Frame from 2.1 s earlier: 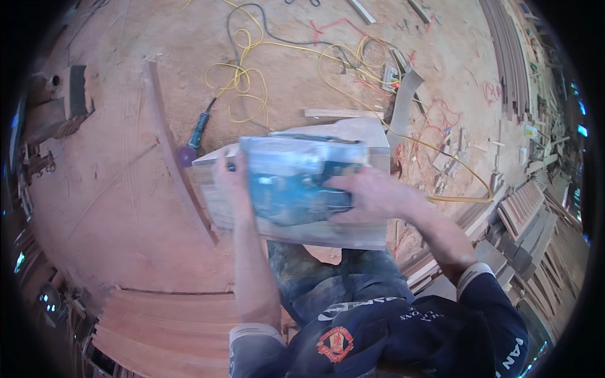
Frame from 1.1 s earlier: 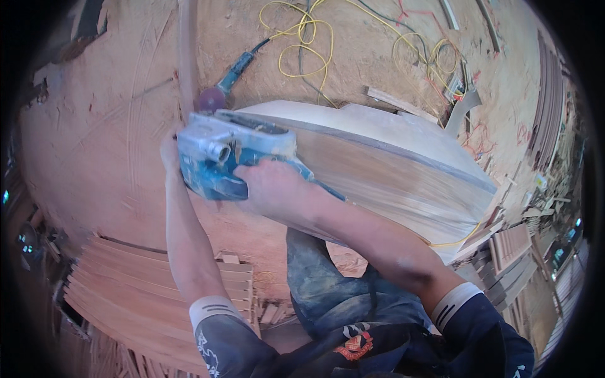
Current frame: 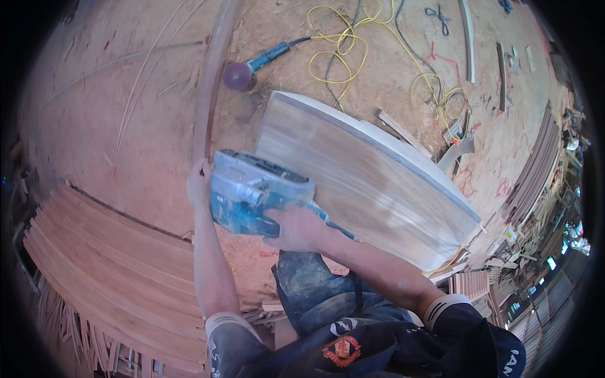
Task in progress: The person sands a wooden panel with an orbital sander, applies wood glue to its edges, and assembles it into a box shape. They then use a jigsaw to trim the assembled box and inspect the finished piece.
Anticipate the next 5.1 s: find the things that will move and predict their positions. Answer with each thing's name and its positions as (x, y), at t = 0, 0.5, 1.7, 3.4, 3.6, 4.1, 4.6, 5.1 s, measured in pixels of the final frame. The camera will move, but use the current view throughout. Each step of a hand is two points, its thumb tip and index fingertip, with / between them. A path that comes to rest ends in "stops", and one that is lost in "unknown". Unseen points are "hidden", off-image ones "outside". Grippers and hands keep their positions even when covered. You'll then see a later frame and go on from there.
blue belt sander: (260, 194) (285, 130) (394, 275) (254, 198) (268, 207) (318, 246) (279, 216) (338, 200)
left hand: (206, 164)/(207, 161) (236, 76)/(238, 78) (354, 244)/(343, 237) (204, 160)/(208, 160) (211, 170)/(214, 169) (261, 206)/(265, 208) (231, 179)/(234, 183) (281, 139)/(278, 142)
right hand: (269, 241)/(270, 217) (294, 181)/(303, 152) (409, 317)/(410, 291) (267, 240)/(267, 221) (278, 253)/(277, 231) (338, 290)/(338, 265) (301, 261)/(306, 237) (355, 255)/(358, 227)

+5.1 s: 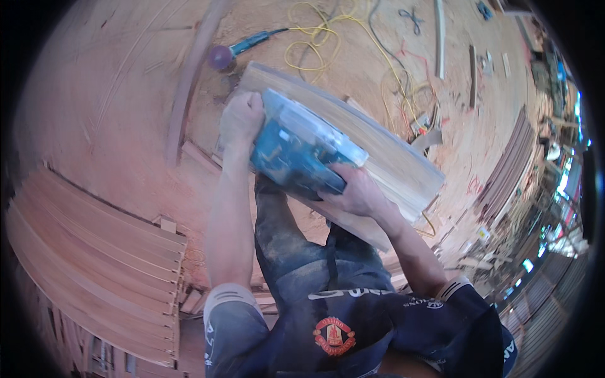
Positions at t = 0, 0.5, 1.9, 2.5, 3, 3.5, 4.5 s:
blue belt sander: (302, 146) (423, 210) (438, 193) (290, 170) (352, 142) (422, 219) (379, 245)
left hand: (254, 94)/(251, 102) (399, 144)/(383, 142) (411, 125)/(397, 118) (236, 125)/(243, 128) (303, 84)/(300, 83) (396, 160)/(381, 153) (335, 200)/(321, 186)
right hand: (319, 194)/(321, 171) (425, 254)/(428, 231) (453, 242)/(453, 217) (319, 214)/(314, 199) (389, 196)/(381, 177) (434, 267)/(435, 248) (393, 290)/(392, 271)

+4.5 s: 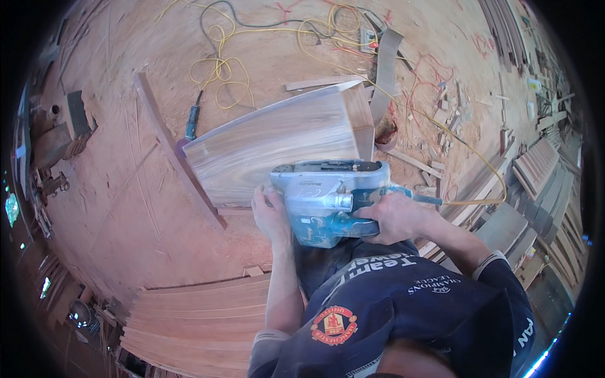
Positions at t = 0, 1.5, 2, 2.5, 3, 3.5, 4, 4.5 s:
blue belt sander: (329, 200) (349, 212) (226, 199) (240, 180) (325, 157) (194, 174) (213, 155) (317, 118)
left hand: (267, 191)/(258, 188) (292, 202)/(278, 198) (194, 196)/(196, 192) (200, 175)/(198, 172) (268, 148)/(253, 143) (169, 174)/(169, 170) (181, 155)/(180, 149) (256, 106)/(241, 104)
right hand: (363, 240)/(355, 219) (387, 250)/(380, 230) (238, 225)/(237, 212) (258, 208)/(257, 192) (366, 199)/(356, 170) (197, 194)/(198, 184) (214, 179)/(221, 165) (360, 153)/(353, 124)

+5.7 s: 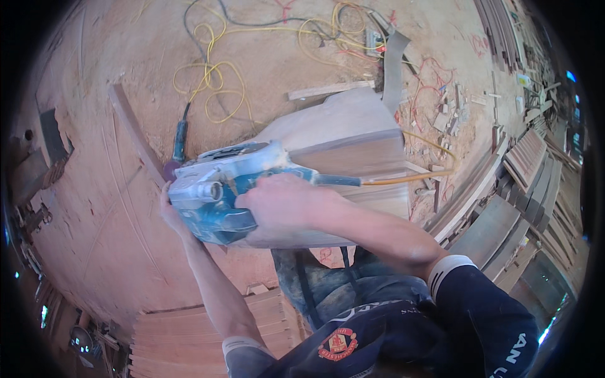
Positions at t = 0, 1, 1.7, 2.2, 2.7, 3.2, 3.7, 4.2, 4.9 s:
blue belt sander: (227, 191) (280, 247) (239, 223) (439, 216) (451, 255) (474, 307) (522, 256) (531, 277) (536, 280)
left hand: (176, 189)/(175, 180) (227, 225)/(220, 219) (189, 206)/(183, 198) (274, 192)/(283, 179) (303, 215)/(309, 212) (385, 245)/(378, 242) (498, 206)/(488, 197) (485, 248)/(473, 242) (488, 235)/(477, 230)
right hand: (254, 238)/(253, 214) (318, 280)/(314, 255) (269, 253)/(255, 233) (412, 265)/(403, 237) (425, 288)/(417, 261) (431, 311)/(427, 289) (468, 284)/(465, 263) (467, 291)/(463, 271) (480, 277)/(476, 257)

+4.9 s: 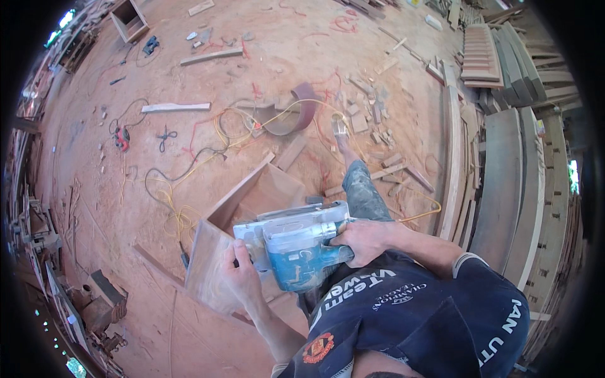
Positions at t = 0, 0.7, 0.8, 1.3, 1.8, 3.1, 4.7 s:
blue belt sander: (298, 246) (335, 103) (334, 97) (286, 96) (280, 99) (271, 108) (271, 108)
curved wooden box: (248, 213) (248, 213) (248, 213) (251, 214) (251, 216) (245, 242) (247, 253)
left hand: (239, 240)/(244, 240) (297, 100)/(297, 104) (293, 98)/(289, 99) (234, 220)/(212, 233) (239, 225)/(213, 243) (263, 282)/(263, 283) (228, 279)/(227, 289)
right hand: (353, 260)/(336, 245) (359, 103)/(352, 102) (355, 98)/(350, 98) (289, 91)/(289, 93) (281, 97)/(281, 97) (223, 194)/(227, 194) (241, 236)/(245, 226)

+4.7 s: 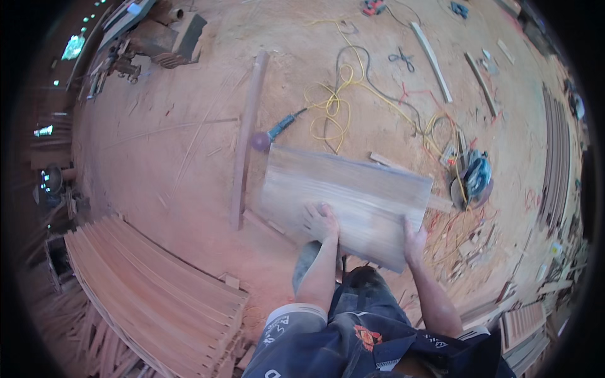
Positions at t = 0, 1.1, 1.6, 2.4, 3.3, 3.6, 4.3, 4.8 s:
curved wooden box: (345, 203) (361, 225) (358, 225) (357, 206) (342, 202) (346, 201) (352, 182) (358, 156)
blue angle grinder with purple disc: (278, 129) (279, 124) (284, 94) stops
yellow power cord: (331, 106) (331, 106) (326, 119) (319, 91) stops
left hand: (325, 204)/(307, 203) (255, 126)/(252, 127) (315, 135)/(319, 132) (275, 114)/(273, 114) (263, 199)/(271, 202) (267, 202)/(269, 203) (269, 181)/(263, 182) (264, 164)/(260, 166)
right hand: (407, 219)/(410, 216) (434, 251)/(438, 255) (424, 255)/(428, 267) (414, 237)/(415, 245) (417, 225)/(421, 226) (413, 229)/(415, 228) (419, 227)/(413, 229) (434, 175)/(427, 184)

